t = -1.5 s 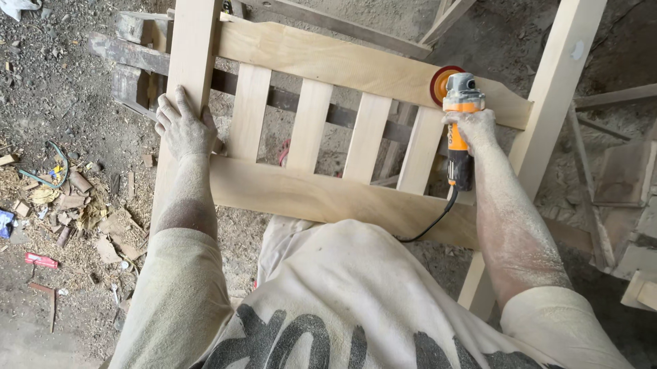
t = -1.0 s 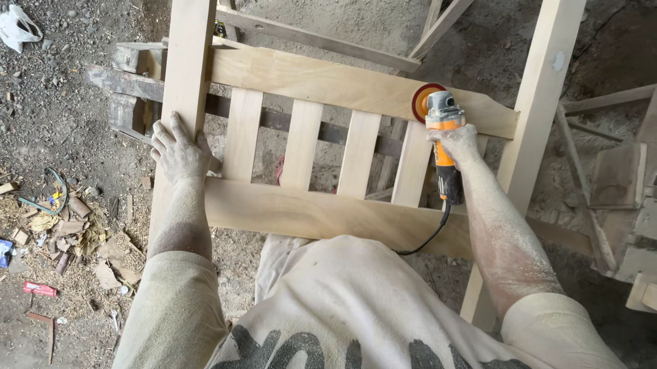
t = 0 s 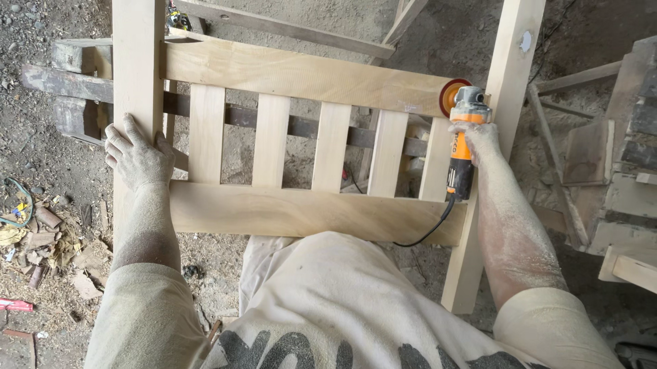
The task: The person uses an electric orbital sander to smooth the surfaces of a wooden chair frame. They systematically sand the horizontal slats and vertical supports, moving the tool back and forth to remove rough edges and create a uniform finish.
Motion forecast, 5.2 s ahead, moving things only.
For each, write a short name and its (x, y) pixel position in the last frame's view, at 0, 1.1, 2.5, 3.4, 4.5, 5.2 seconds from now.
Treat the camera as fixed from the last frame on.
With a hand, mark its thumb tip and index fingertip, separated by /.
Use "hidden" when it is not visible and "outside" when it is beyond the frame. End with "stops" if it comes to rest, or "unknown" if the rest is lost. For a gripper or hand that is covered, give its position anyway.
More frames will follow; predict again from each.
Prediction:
orange and gray electric sander: (466, 131) (312, 102) (333, 96) (176, 80) (179, 71) (168, 77)
left hand: (158, 134)/(119, 115) (152, 139)/(114, 111) (269, 148)/(238, 107) (193, 135)/(147, 86) (198, 130)/(153, 74) (189, 138)/(139, 82)
right hand: (451, 128)/(459, 121) (296, 109)/(317, 101) (312, 90)/(323, 87) (167, 86)/(172, 80) (167, 74)/(172, 70) (162, 80)/(168, 76)

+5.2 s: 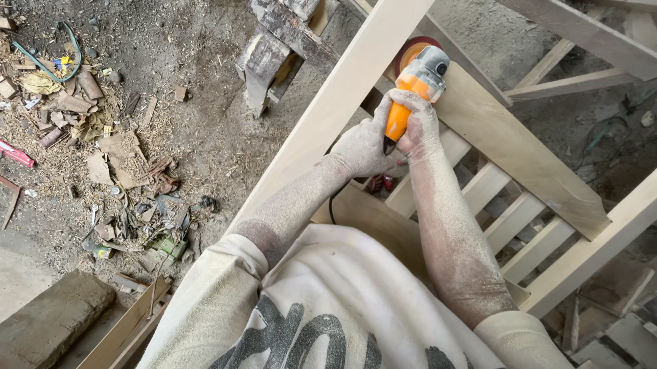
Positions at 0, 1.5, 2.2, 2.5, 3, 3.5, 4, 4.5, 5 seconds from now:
orange and gray electric sander: (409, 96) (502, 155) (420, 97) (406, 98) (421, 143) (422, 124) (436, 154) (423, 122) (450, 148)
left hand: (394, 163)/(381, 89) (470, 196)/(478, 142) (392, 147)/(393, 90) (379, 151)/(385, 87) (400, 190)/(400, 137) (393, 173)/(401, 118) (412, 201)/(415, 148) (396, 172)/(396, 116) (422, 194)/(423, 142)
right hand: (396, 93)/(397, 86) (494, 149)/(494, 141) (409, 94)/(403, 92) (394, 94)/(389, 91) (409, 140)/(407, 133) (412, 129)/(406, 124) (425, 154)/(420, 147) (412, 122)/(405, 119) (440, 147)/(434, 140)

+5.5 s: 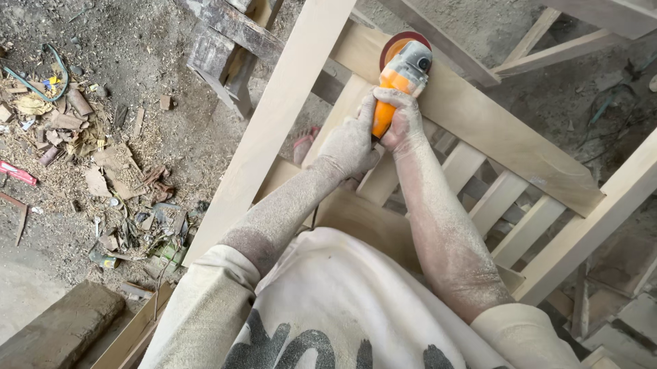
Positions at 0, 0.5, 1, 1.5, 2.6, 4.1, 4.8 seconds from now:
orange and gray electric sander: (393, 91) (401, 97) (367, 77) (398, 108) (457, 128) (576, 207) (563, 232)
left hand: (369, 153)/(365, 90) (377, 154)/(375, 94) (351, 144)/(340, 74) (387, 165)/(375, 106) (436, 176)/(438, 120) (533, 225)/(573, 190) (521, 248)/(563, 215)
right hand: (379, 93)/(375, 91) (389, 98)/(384, 96) (354, 78)/(351, 77) (385, 105)/(383, 97) (447, 125)/(439, 121) (577, 201)/(568, 192) (564, 227)/(555, 217)

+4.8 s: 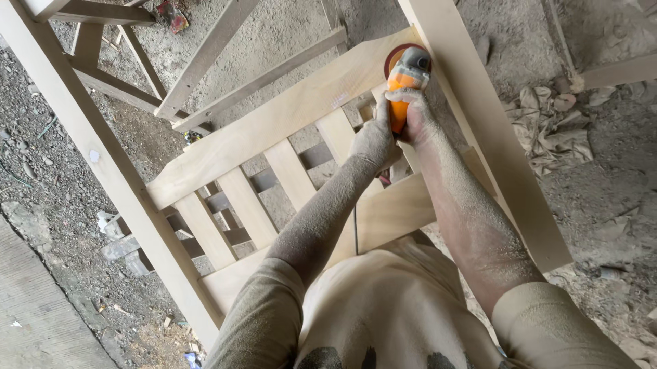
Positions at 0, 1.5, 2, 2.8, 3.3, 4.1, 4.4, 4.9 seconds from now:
orange and gray electric sander: (401, 94) (375, 68) (308, 136) (353, 91) (258, 174) (343, 126) (259, 174) (217, 194)
left hand: (392, 146)/(374, 90) (386, 122)/(353, 73) (335, 172)/(290, 146) (373, 140)/(332, 101) (291, 201)/(245, 186) (359, 167)/(326, 137) (284, 203)/(242, 187) (248, 221)/(203, 208)
right hand: (391, 94)/(384, 93) (367, 74)/(358, 74) (298, 143)/(296, 137) (345, 96)/(342, 96) (253, 183)/(254, 180) (334, 134)/(333, 132) (254, 182)/(256, 175) (211, 202)/(213, 196)

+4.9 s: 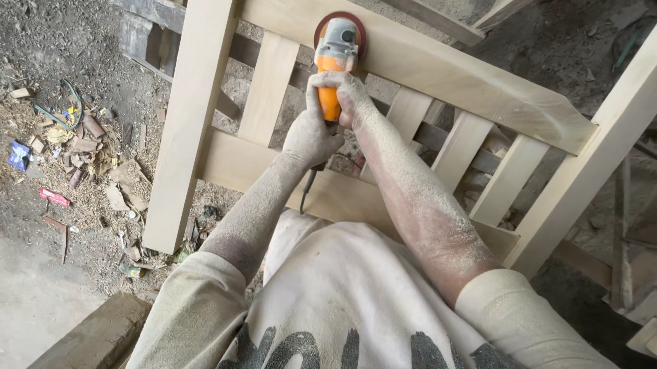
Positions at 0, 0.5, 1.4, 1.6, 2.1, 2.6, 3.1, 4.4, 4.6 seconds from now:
orange and gray electric sander: (332, 78) (527, 156) (263, 52) (321, 72) (517, 134) (544, 143) (524, 158) (478, 134) (468, 124)
left hand: (337, 133)/(306, 75) (487, 193)/(505, 142) (276, 109)/(231, 49) (321, 128)/(292, 72) (472, 174)/(497, 117) (499, 181)/(528, 125) (480, 188)/(502, 139) (455, 182)/(458, 127) (456, 175)/(449, 119)
right hand: (316, 78)/(316, 71) (521, 150)/(509, 147) (247, 50)/(248, 40) (306, 73)/(306, 67) (511, 129)/(500, 123) (542, 139)/(536, 128) (524, 155)/(522, 142) (471, 132)/(466, 121) (462, 122)/(455, 113)

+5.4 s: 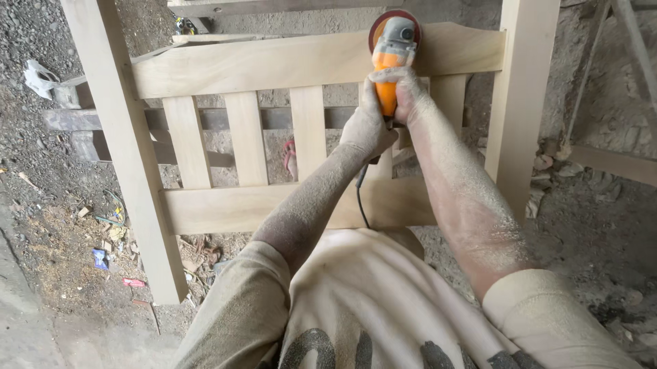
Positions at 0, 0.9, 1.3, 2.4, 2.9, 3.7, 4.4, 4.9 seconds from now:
orange and gray electric sander: (388, 74) (451, 80) (457, 56) (442, 61) (432, 59) (458, 70) (451, 70) (431, 85)
left hand: (392, 129)/(359, 78) (256, 99)/(229, 66) (254, 97)/(229, 61) stops
right hand: (376, 76)/(373, 70) (435, 65)/(449, 54) (437, 52)/(449, 41) (426, 57)/(437, 40) (414, 55)/(426, 43) (443, 57)/(458, 50) (432, 58)/(448, 49) (411, 75)/(426, 64)

